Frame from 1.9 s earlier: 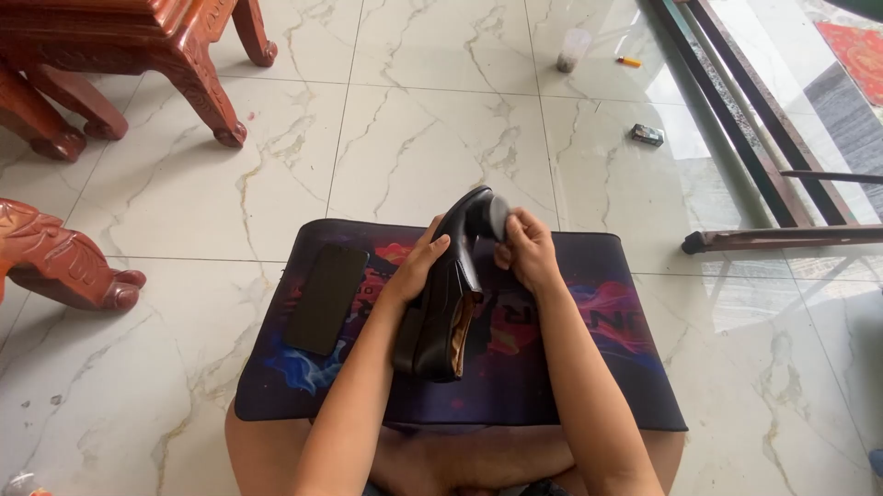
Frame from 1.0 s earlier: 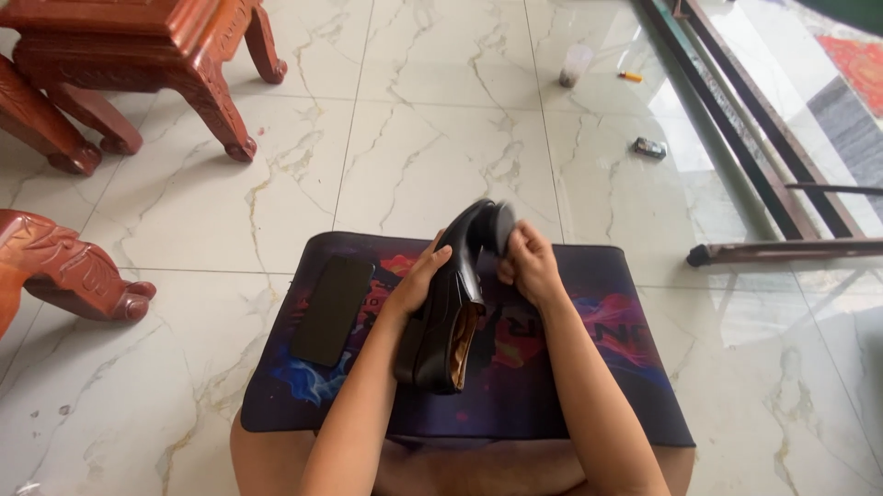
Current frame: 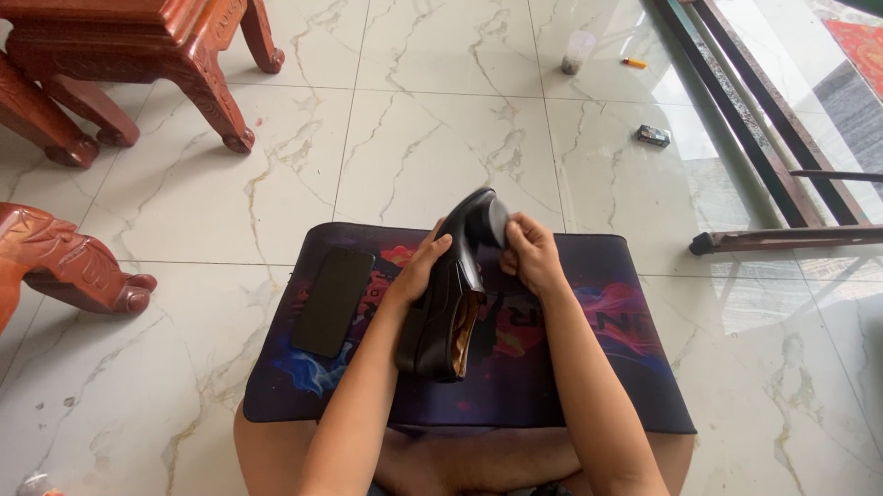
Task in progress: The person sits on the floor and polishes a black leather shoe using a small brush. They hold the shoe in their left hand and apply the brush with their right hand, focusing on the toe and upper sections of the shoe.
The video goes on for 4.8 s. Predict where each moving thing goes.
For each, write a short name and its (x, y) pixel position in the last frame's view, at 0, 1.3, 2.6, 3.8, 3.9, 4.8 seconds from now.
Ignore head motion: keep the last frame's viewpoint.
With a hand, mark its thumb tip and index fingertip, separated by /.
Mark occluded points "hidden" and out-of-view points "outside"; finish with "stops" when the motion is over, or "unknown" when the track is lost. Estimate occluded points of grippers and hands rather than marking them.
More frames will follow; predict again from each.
small shoe brush: (491, 223) (482, 255) (484, 245) (498, 216) (489, 234) (493, 224)
right hand: (513, 223)/(504, 228) (495, 250)/(492, 249) (500, 239)/(497, 238) (519, 216)/(507, 220) (507, 227)/(498, 228) (516, 221)/(508, 224)

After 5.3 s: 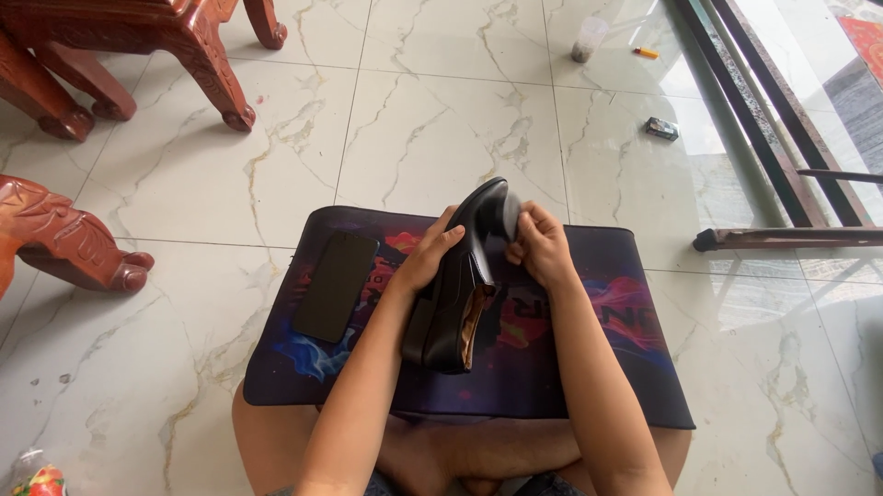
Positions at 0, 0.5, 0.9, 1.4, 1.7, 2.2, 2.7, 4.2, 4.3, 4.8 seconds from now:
small shoe brush: (504, 215) (500, 218) (517, 199) (504, 214) (506, 209) (500, 217) (496, 226) (491, 236) (498, 225) (496, 228)
left hand: (461, 227)/(476, 207) (463, 225)/(476, 208) (463, 226)/(477, 207) (462, 225)/(477, 207) (460, 227)/(477, 206) (459, 225)/(476, 203) (459, 224)/(475, 203) (454, 226)/(463, 218) stops
right hand: (525, 211)/(517, 216) (521, 213)/(512, 218) (537, 201)/(525, 205) (528, 209)/(518, 213) (530, 206)/(518, 209) (524, 210)/(514, 210) (517, 216)/(511, 214) (508, 224)/(501, 217) (517, 213)/(508, 208) (515, 217)/(506, 212)

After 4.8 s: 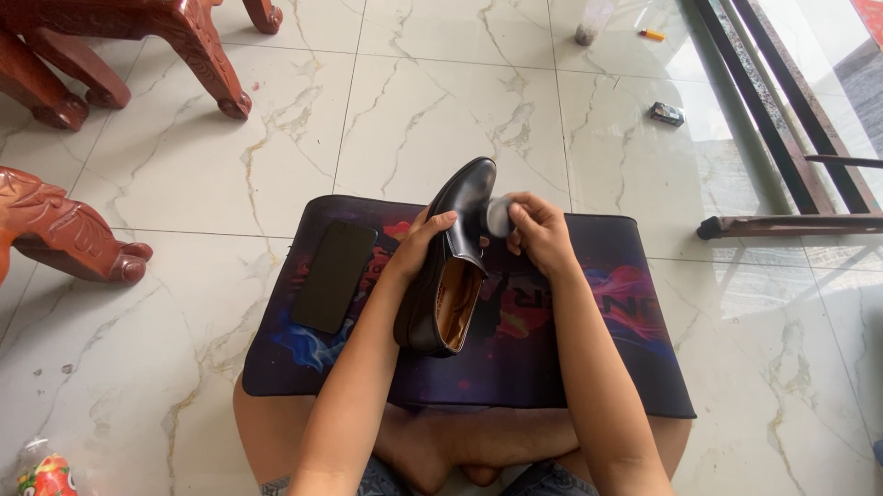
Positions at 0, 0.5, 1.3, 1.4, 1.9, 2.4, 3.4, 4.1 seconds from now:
small shoe brush: (497, 216) (498, 213) (489, 219) (493, 215) (516, 207) (526, 202) stops
left hand: (454, 216)/(462, 208) (465, 215)/(475, 205) (451, 210)/(459, 206) (454, 213)/(462, 208) (474, 225)/(484, 213) (468, 225)/(477, 210) (467, 229)/(476, 205) (470, 231)/(478, 215)
right hand: (516, 205)/(506, 200) (515, 198)/(517, 188) (488, 233)/(505, 220) (493, 224)/(511, 216) (527, 208)/(526, 202) (545, 202)/(538, 194) (544, 200)/(538, 197) (551, 202)/(541, 194)

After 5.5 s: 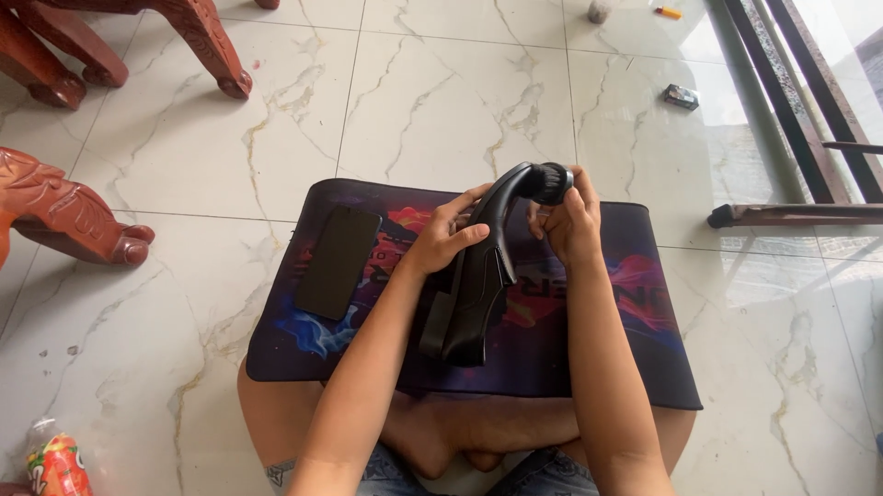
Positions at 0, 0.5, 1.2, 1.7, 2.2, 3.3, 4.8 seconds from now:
small shoe brush: (552, 183) (548, 181) (548, 183) (550, 182) (544, 182) (529, 193) (535, 191)
right hand: (576, 184)/(561, 176) (568, 180)/(559, 181) (570, 182)/(560, 182) (573, 183)/(558, 180) (567, 183)/(556, 180) (548, 193)/(542, 196) (564, 194)/(541, 176)

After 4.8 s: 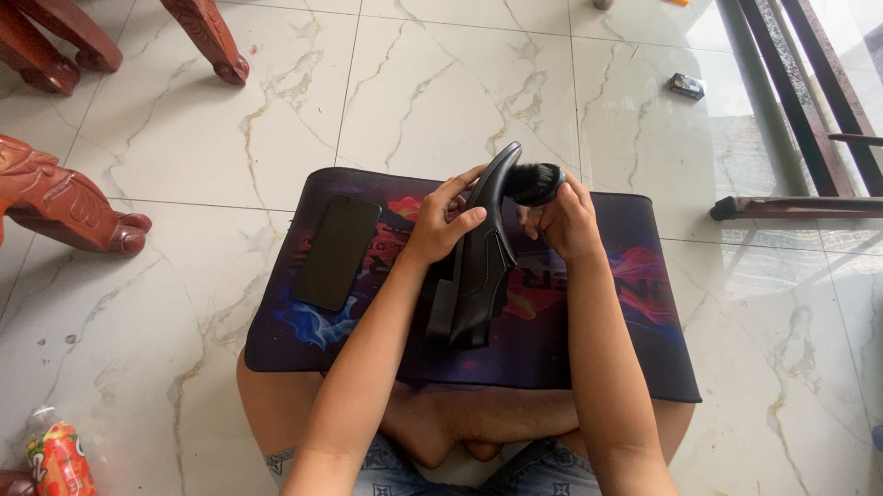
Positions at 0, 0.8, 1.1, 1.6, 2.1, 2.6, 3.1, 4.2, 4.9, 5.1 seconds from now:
small shoe brush: (535, 183) (530, 190) (527, 194) (524, 200) (525, 204) (522, 212) (521, 213) (515, 206) (524, 199) (515, 198)
right hand: (565, 186)/(541, 167) (559, 191)/(538, 188) (553, 195)/(533, 195) (552, 199)/(532, 203) (557, 203)/(530, 205) (554, 210)/(523, 194) (554, 216)/(522, 194) (542, 210)/(521, 196) (553, 205)/(528, 193) (531, 199)/(522, 193)

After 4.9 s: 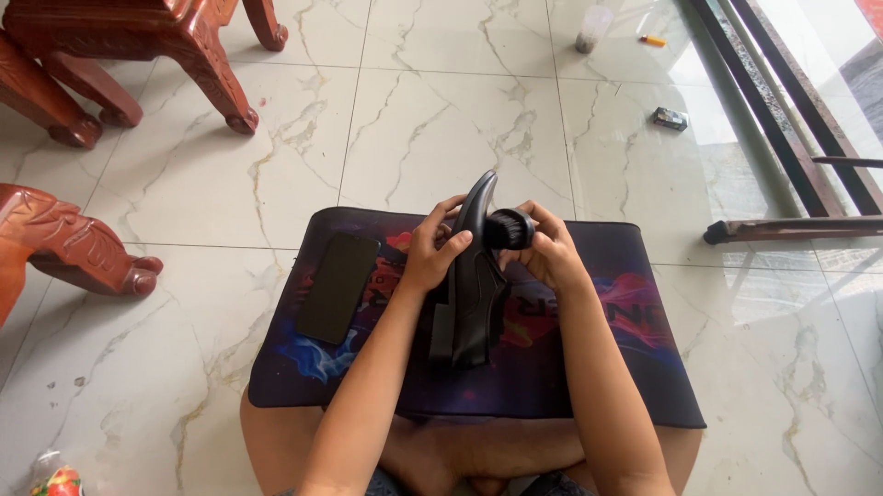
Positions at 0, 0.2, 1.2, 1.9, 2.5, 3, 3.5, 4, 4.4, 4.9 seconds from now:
black leather shoe: (469, 271) (469, 272) (471, 290) (474, 290) (473, 288) (476, 290) (476, 289) (478, 284) stops
small shoe brush: (510, 229) (502, 228) (524, 210) (525, 211) (523, 205) (525, 205) (517, 210) (514, 220) (513, 234) (511, 251)
left hand: (471, 231)/(466, 198) (470, 231)/(466, 196) (486, 258)/(488, 200) (490, 256)/(491, 197) (491, 258)/(491, 199) (495, 260)/(496, 200) (495, 261)/(494, 199) (492, 252)/(485, 195) (488, 247)/(480, 193) (489, 246)/(474, 193)
right hand: (537, 234)/(515, 223) (517, 229)/(509, 223) (543, 212)/(533, 197) (546, 213)/(534, 190) (541, 208)/(536, 189) (543, 211)/(536, 185) (528, 220)/(536, 183) (527, 229)/(532, 183) (526, 242)/(526, 190) (526, 261)/(516, 201)

